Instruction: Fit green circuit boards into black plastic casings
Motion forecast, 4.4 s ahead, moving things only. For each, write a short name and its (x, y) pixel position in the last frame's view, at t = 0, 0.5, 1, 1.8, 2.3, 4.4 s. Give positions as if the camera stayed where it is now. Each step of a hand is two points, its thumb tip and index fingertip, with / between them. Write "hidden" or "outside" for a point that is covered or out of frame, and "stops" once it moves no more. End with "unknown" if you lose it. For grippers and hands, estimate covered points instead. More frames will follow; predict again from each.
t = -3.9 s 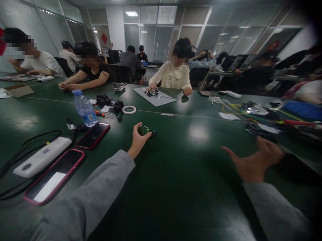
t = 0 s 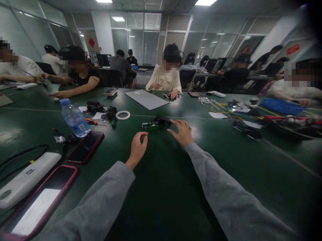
green circuit board: (149, 125) (149, 126) (152, 128) (141, 142) (154, 153) hidden
black plastic casing: (163, 122) (160, 121) (165, 128) (208, 140) hidden hidden
left hand: (145, 137)/(146, 134) (150, 132)/(144, 120) (147, 126)/(146, 126) (137, 135)/(141, 138) (150, 142)/(150, 147) (142, 140)/(147, 140)
right hand: (169, 129)/(171, 120) (166, 125)/(164, 116) (172, 127)/(169, 125) (209, 142)/(213, 135) (250, 156)/(271, 141) unknown

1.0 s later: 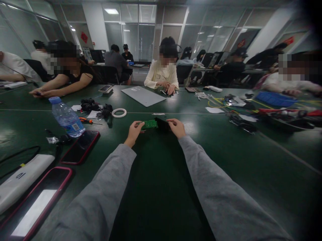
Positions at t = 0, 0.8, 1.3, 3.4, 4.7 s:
green circuit board: (149, 125) (138, 139) (151, 150) hidden (154, 146)
black plastic casing: (163, 125) (206, 135) hidden hidden (156, 150)
left hand: (144, 123)/(143, 123) (134, 132)/(138, 135) (147, 139)/(148, 143) (139, 137)/(144, 137) (150, 144)/(150, 139)
right hand: (169, 123)/(167, 121) (206, 137)/(210, 130) (247, 149)/(268, 134) unknown

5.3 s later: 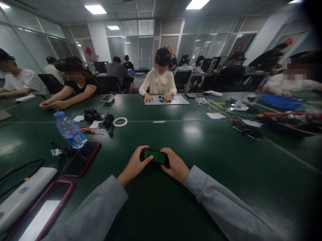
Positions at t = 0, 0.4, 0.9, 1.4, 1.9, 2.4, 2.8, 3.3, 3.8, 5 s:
green circuit board: (155, 156) (155, 156) (156, 154) (157, 154) (157, 154) (158, 150) (157, 147) (149, 144) (154, 149) hidden
black plastic casing: (157, 159) (158, 159) (157, 158) (156, 158) (150, 161) (149, 153) (150, 150) (151, 148) (155, 152) (150, 151)
left hand: (152, 157)/(151, 147) (150, 154)/(148, 147) (151, 157)/(148, 146) (154, 161)/(148, 147) (153, 164)/(153, 151) (151, 157)/(149, 147) (150, 156)/(147, 144) (144, 148)/(141, 141) (148, 152)/(145, 142) (149, 156)/(145, 143)
right hand: (164, 164)/(161, 152) (161, 164)/(160, 151) (161, 162)/(161, 150) (160, 165)/(162, 147) (155, 158)/(157, 161) (163, 149)/(162, 155) (160, 146)/(160, 152) (153, 152)/(155, 138) (155, 155)/(157, 143) (154, 157)/(155, 147)

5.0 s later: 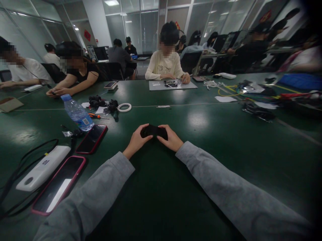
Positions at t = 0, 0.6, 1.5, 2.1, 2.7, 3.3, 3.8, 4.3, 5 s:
left hand: (152, 136)/(149, 125) (154, 140)/(152, 125) (153, 134)/(149, 125) (147, 127)/(148, 130) (153, 134)/(149, 125) (156, 139)/(150, 124) (148, 128)/(143, 121) (152, 131)/(145, 121) (153, 132)/(147, 122)
right hand: (158, 137)/(159, 128) (158, 139)/(157, 127) (158, 137)/(161, 125) (156, 141)/(159, 130) (160, 133)/(161, 130) (162, 130)/(161, 131) (157, 134)/(157, 131) (157, 135)/(158, 129) (157, 137)/(156, 131)

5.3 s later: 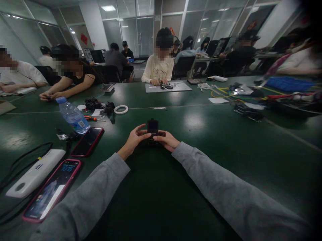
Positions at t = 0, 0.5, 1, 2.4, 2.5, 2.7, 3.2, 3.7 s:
green circuit board: hidden hidden (155, 126) (155, 128) (155, 128) (154, 129) (153, 126) (148, 125)
black plastic casing: (153, 130) (163, 122) (158, 130) (160, 132) (160, 132) (159, 133) (159, 131) (161, 125)
left hand: (150, 134)/(145, 125) (148, 133)/(144, 125) (148, 131)/(145, 124) (148, 124)/(147, 125) (148, 124)/(147, 125) (147, 124)/(147, 125) (146, 122)/(146, 123) (141, 120)/(141, 121)
right hand: (154, 138)/(152, 133) (162, 129)/(166, 121) (158, 136)/(159, 126) (158, 137)/(158, 125) (157, 138)/(157, 125) (156, 140)/(155, 125) (157, 137)/(156, 123) (162, 129)/(163, 122)

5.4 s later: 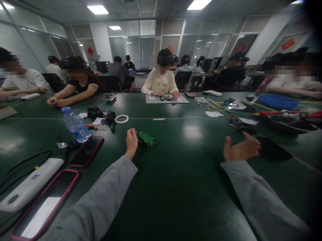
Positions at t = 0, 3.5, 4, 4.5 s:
left hand: (133, 131)/(135, 130) (137, 131)/(141, 134) stops

